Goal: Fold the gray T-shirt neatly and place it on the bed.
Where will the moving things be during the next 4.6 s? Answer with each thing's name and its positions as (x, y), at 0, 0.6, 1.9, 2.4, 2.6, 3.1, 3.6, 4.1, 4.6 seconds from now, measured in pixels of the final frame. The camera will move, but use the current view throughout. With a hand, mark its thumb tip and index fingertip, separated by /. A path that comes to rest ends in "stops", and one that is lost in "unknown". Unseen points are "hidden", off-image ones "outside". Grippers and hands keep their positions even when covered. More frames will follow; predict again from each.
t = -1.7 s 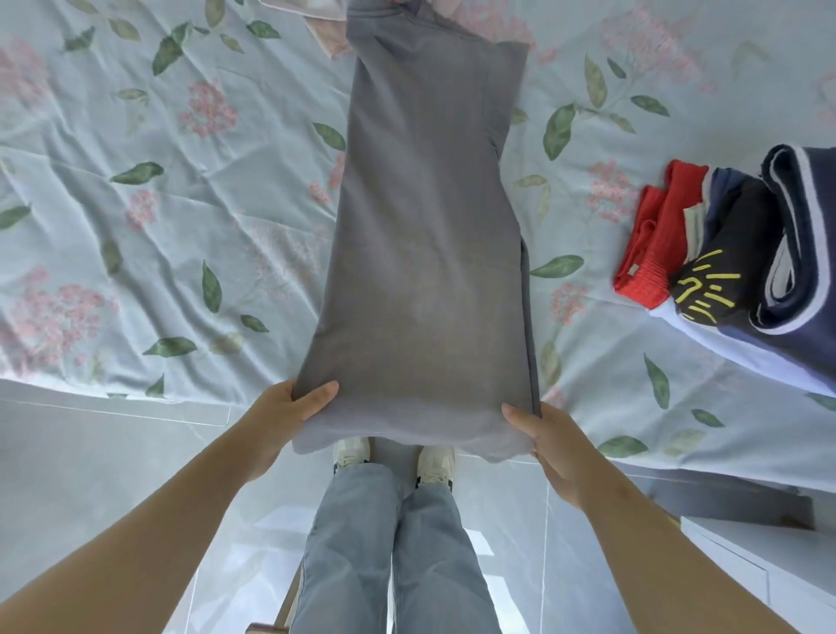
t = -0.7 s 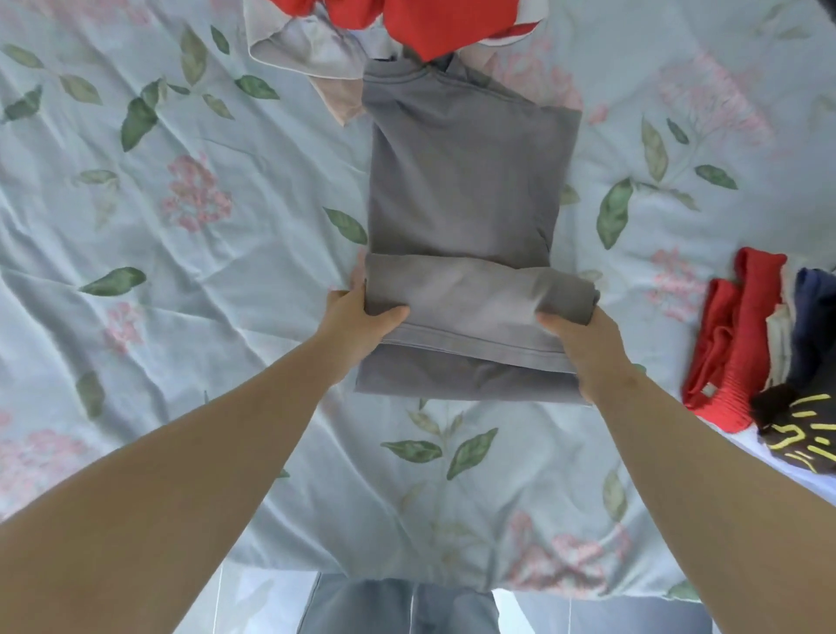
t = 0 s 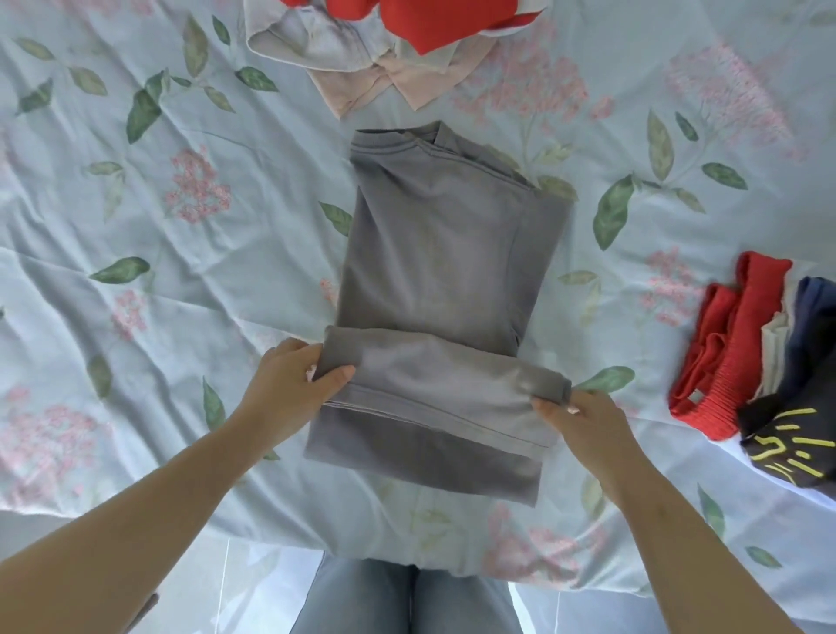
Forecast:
gray T-shirt: (441, 320) (456, 282) (454, 256) (450, 274) (448, 271) (447, 272) (448, 250) (451, 327) (448, 402)
left hand: (350, 367)/(347, 370) (374, 194)/(340, 191) (371, 258)/(355, 266) (352, 350)/(347, 356) (346, 378)/(339, 370) (375, 285)/(349, 295) (364, 203)/(363, 202) (335, 349)/(341, 359) (355, 362)/(342, 359)
right hand: (530, 398)/(534, 410) (545, 233)/(562, 241) (537, 251)/(556, 271) (524, 367)/(519, 366) (499, 408)/(500, 387) (515, 320)/(527, 319) (533, 218)/(527, 215) (536, 351)/(534, 342) (530, 382)/(532, 375)

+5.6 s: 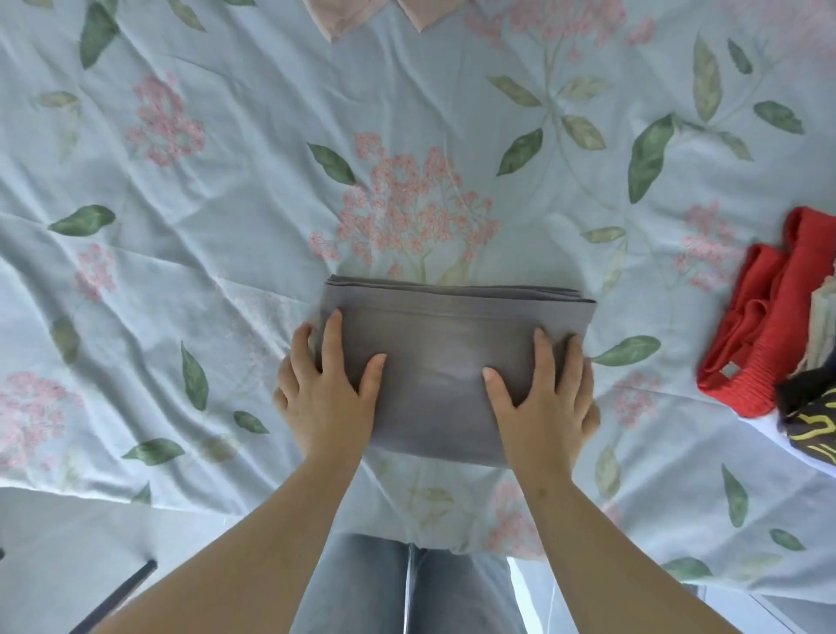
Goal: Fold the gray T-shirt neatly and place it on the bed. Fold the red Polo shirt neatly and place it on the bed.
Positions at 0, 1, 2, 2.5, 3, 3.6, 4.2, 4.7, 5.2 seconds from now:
gray T-shirt: (451, 371) (700, 397) outside outside outside stops
left hand: (380, 352)/(335, 317) (743, 344)/(667, 320) outside outside (590, 296)/(712, 109) outside outside outside unknown
right hand: (488, 367)/(535, 330) outside outside outside outside (445, 16)/outside outside outside unknown

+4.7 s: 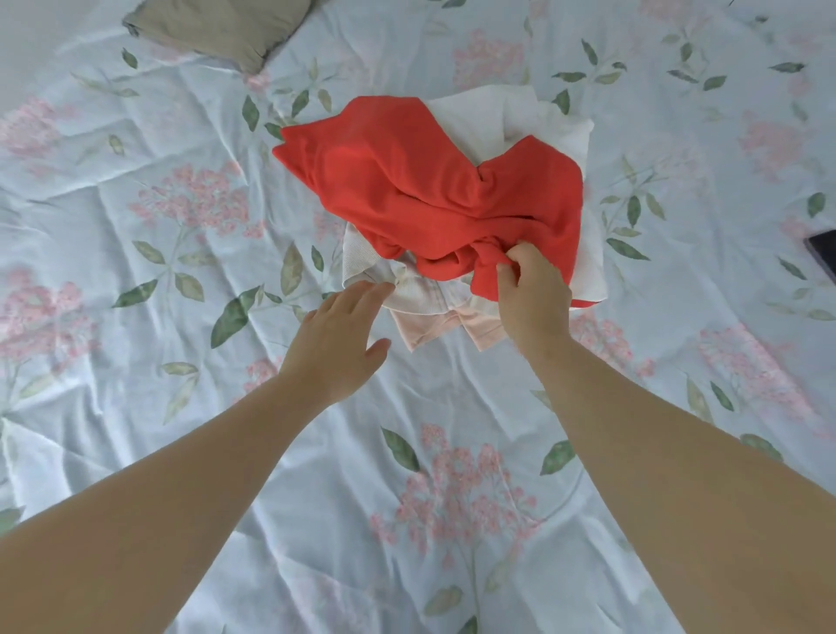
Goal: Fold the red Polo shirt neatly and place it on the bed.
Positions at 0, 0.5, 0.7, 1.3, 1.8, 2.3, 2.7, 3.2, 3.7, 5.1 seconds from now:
red polo shirt: (444, 196) (460, 295) outside outside outside outside outside outside outside outside
left hand: (391, 331)/(391, 275) outside/(464, 184) unknown

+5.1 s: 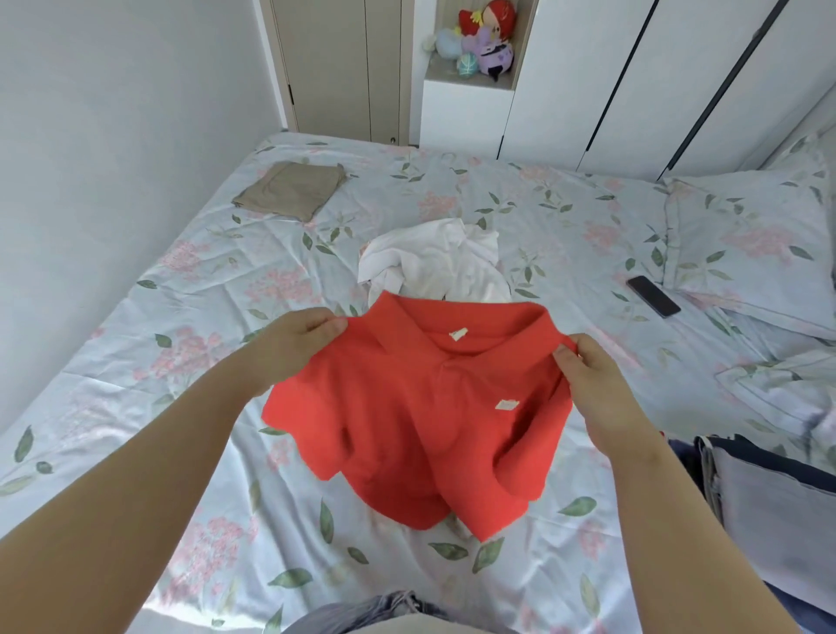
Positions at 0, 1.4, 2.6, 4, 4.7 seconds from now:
left hand: (347, 321)/(330, 346) (379, 309)/(380, 317) (447, 409)/(425, 370) (369, 369)/(349, 366) (327, 385)/(316, 413)
right hand: (551, 345)/(544, 357) (519, 331)/(513, 331) (542, 354)/(550, 349) (414, 418)/(411, 382) (410, 409)/(414, 373)

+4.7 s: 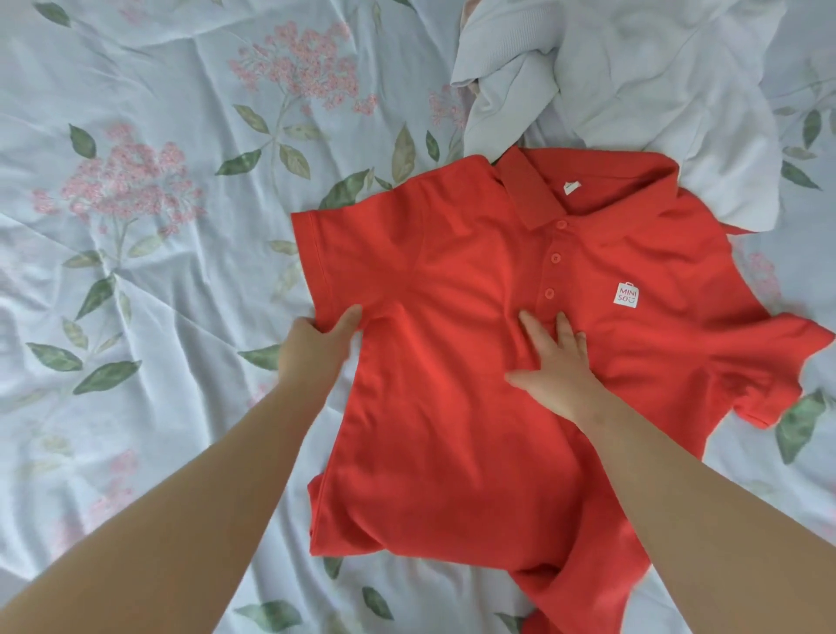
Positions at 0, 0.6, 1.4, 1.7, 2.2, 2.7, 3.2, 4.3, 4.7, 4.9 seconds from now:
red polo shirt: (516, 373) (532, 397) (544, 475) (541, 491) (526, 469) (521, 462) (537, 455) (535, 410) (545, 428) (523, 426)
left hand: (361, 301)/(340, 336) (410, 556)/(388, 488) (407, 633)/(385, 571) (357, 622)/(356, 599) outside/(309, 620) (477, 628)/(463, 547) (470, 630)/(462, 544) (605, 463)/(572, 368) (607, 451)/(580, 373) (536, 394)/(528, 355)
right hand: (505, 370)/(525, 301) (524, 603)/(609, 561) outside outside outside (685, 621)/(669, 596) (677, 612)/(682, 605) (766, 391)/(776, 388) (718, 330)/(740, 329) (589, 360)/(610, 327)

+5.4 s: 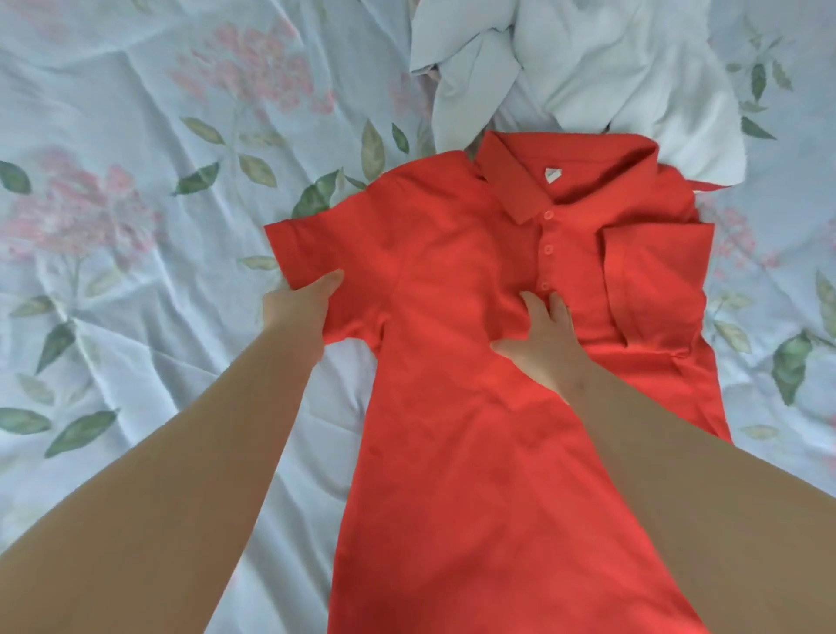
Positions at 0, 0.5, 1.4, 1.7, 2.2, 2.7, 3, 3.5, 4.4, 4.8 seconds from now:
red polo shirt: (522, 399) (543, 393) (564, 383) (573, 387) (592, 397) (495, 402) (461, 408) (463, 419) (486, 513) (460, 462)
left hand: (342, 266)/(322, 280) (498, 339)/(467, 277) (562, 240)/(557, 195) (671, 276)/(667, 264) (670, 277)/(655, 248) (453, 210)/(454, 196) (407, 222)/(423, 216) (412, 229)/(411, 228) (419, 548)/(426, 547) (406, 606)/(392, 594)
right hand: (490, 339)/(521, 288) (524, 325)/(534, 285) (650, 309)/(663, 305) (708, 338)/(707, 353) (702, 402)/(701, 361) (491, 437)/(485, 346) (453, 481)/(458, 460) (457, 511)/(471, 513) outside outside

